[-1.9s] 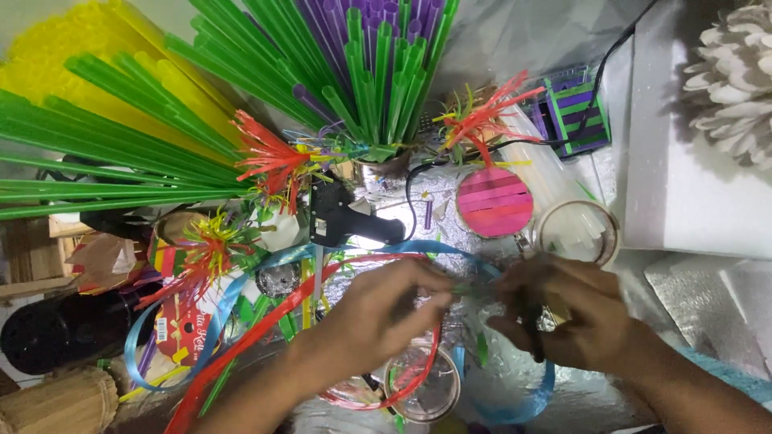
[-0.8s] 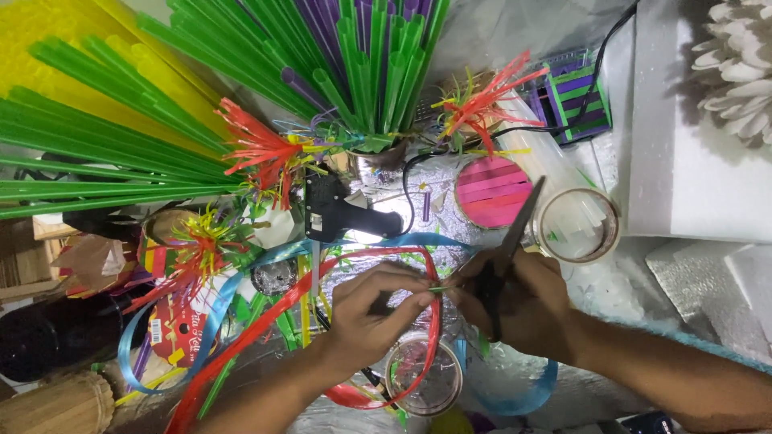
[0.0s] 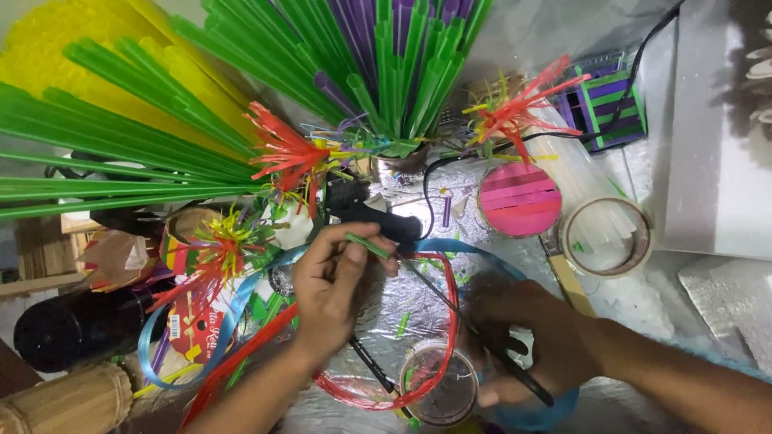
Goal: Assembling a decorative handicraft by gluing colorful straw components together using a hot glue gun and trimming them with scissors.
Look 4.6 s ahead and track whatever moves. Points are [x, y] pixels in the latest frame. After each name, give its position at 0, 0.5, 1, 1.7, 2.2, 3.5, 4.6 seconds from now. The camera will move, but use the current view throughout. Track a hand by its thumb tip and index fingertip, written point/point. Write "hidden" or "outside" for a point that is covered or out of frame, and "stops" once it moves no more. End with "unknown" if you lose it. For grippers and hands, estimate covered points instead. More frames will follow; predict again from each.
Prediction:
short green straw piece: [368, 246] [387, 258] [384, 255] [408, 271] [409, 273] [413, 278] [421, 287]
left hand: [363, 248]/[376, 233] [376, 258]/[392, 244] [375, 256]/[391, 243] [408, 272]/[417, 264] [407, 274]/[416, 267] [417, 283]/[421, 294] [430, 297]/[440, 294]

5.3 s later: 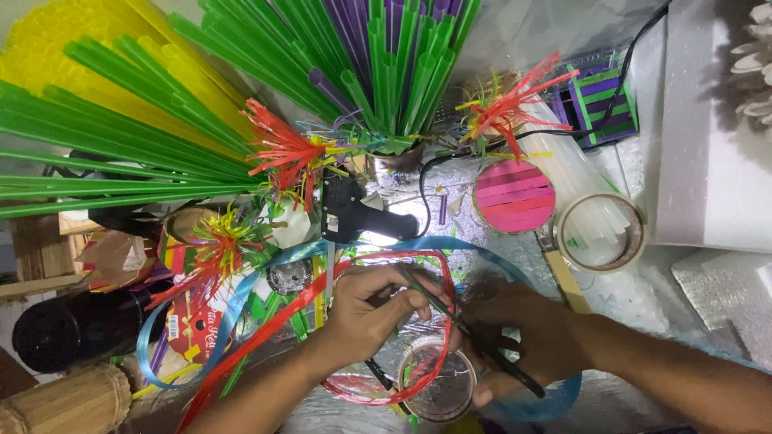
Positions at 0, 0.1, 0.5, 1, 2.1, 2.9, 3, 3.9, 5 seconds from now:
black-handled scissors: [464, 328] [464, 327] [463, 317] [460, 319] [464, 304] [488, 290] stops
short green straw piece: [415, 283] [415, 283] [417, 278] [411, 278] [450, 290] hidden hidden [444, 300] [450, 311]
left hand: [426, 294]/[433, 296] [427, 294]/[436, 291] [431, 294]/[438, 274] [426, 290]/[431, 279] [426, 291]/[439, 272] [453, 314]/[456, 303] [452, 313]/[454, 303] [445, 308]/[442, 289] [438, 304]/[444, 301]
right hand: [474, 400]/[464, 361] [468, 399]/[471, 360] [463, 380]/[454, 340] [466, 395]/[457, 335] [457, 323]/[474, 297] [464, 307]/[458, 294] [463, 304]/[457, 293] [457, 309]/[459, 299] [462, 312]/[456, 305]

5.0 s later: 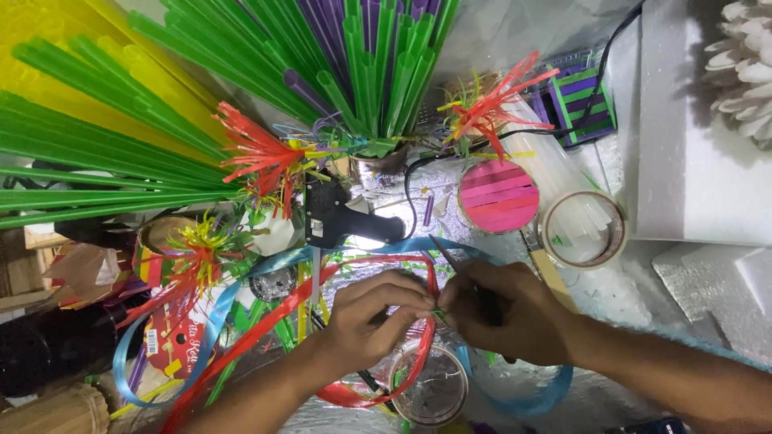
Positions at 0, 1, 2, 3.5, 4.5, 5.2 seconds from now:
black-handled scissors: [472, 287] [475, 296] [470, 301] [461, 293] [454, 308] [451, 304]
short green straw piece: [438, 313] [437, 300] [439, 312] [424, 289] [432, 297] [430, 300]
left hand: [426, 307]/[432, 304] [432, 305]/[433, 286] [434, 316]/[429, 298] [415, 292]/[411, 289] stops
right hand: [451, 313]/[444, 307] [451, 310]/[440, 302] [442, 322]/[442, 313] [451, 312]/[443, 290] [446, 322]/[440, 294] [448, 315]/[426, 287]

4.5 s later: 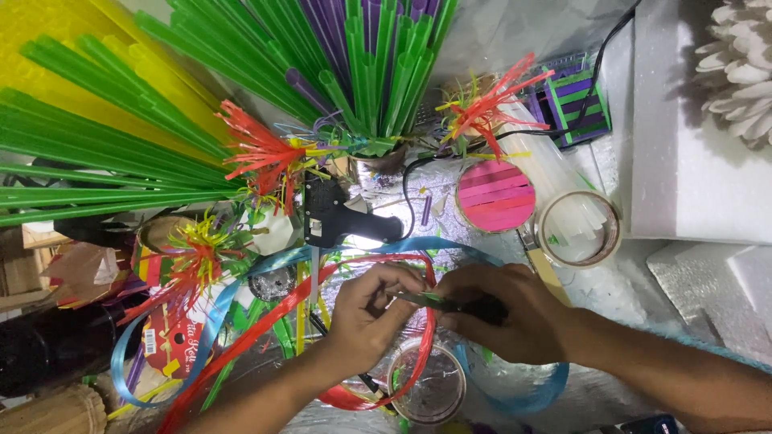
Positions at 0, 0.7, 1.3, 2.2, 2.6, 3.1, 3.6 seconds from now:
short green straw piece: [431, 295] [428, 299] [429, 295] [436, 313] [427, 324] [429, 312] [429, 314]
left hand: [415, 296]/[417, 288] [417, 295]/[413, 285] [414, 290]/[412, 279] [424, 309]/[419, 301] [419, 314]/[410, 314] [413, 300]/[407, 301] [412, 304]/[397, 304]
right hand: [445, 320]/[439, 293] [446, 313]/[425, 286] [448, 309]/[424, 283] [445, 324]/[424, 302] [451, 325]/[424, 308] [450, 313]/[426, 290] [453, 318]/[423, 294]

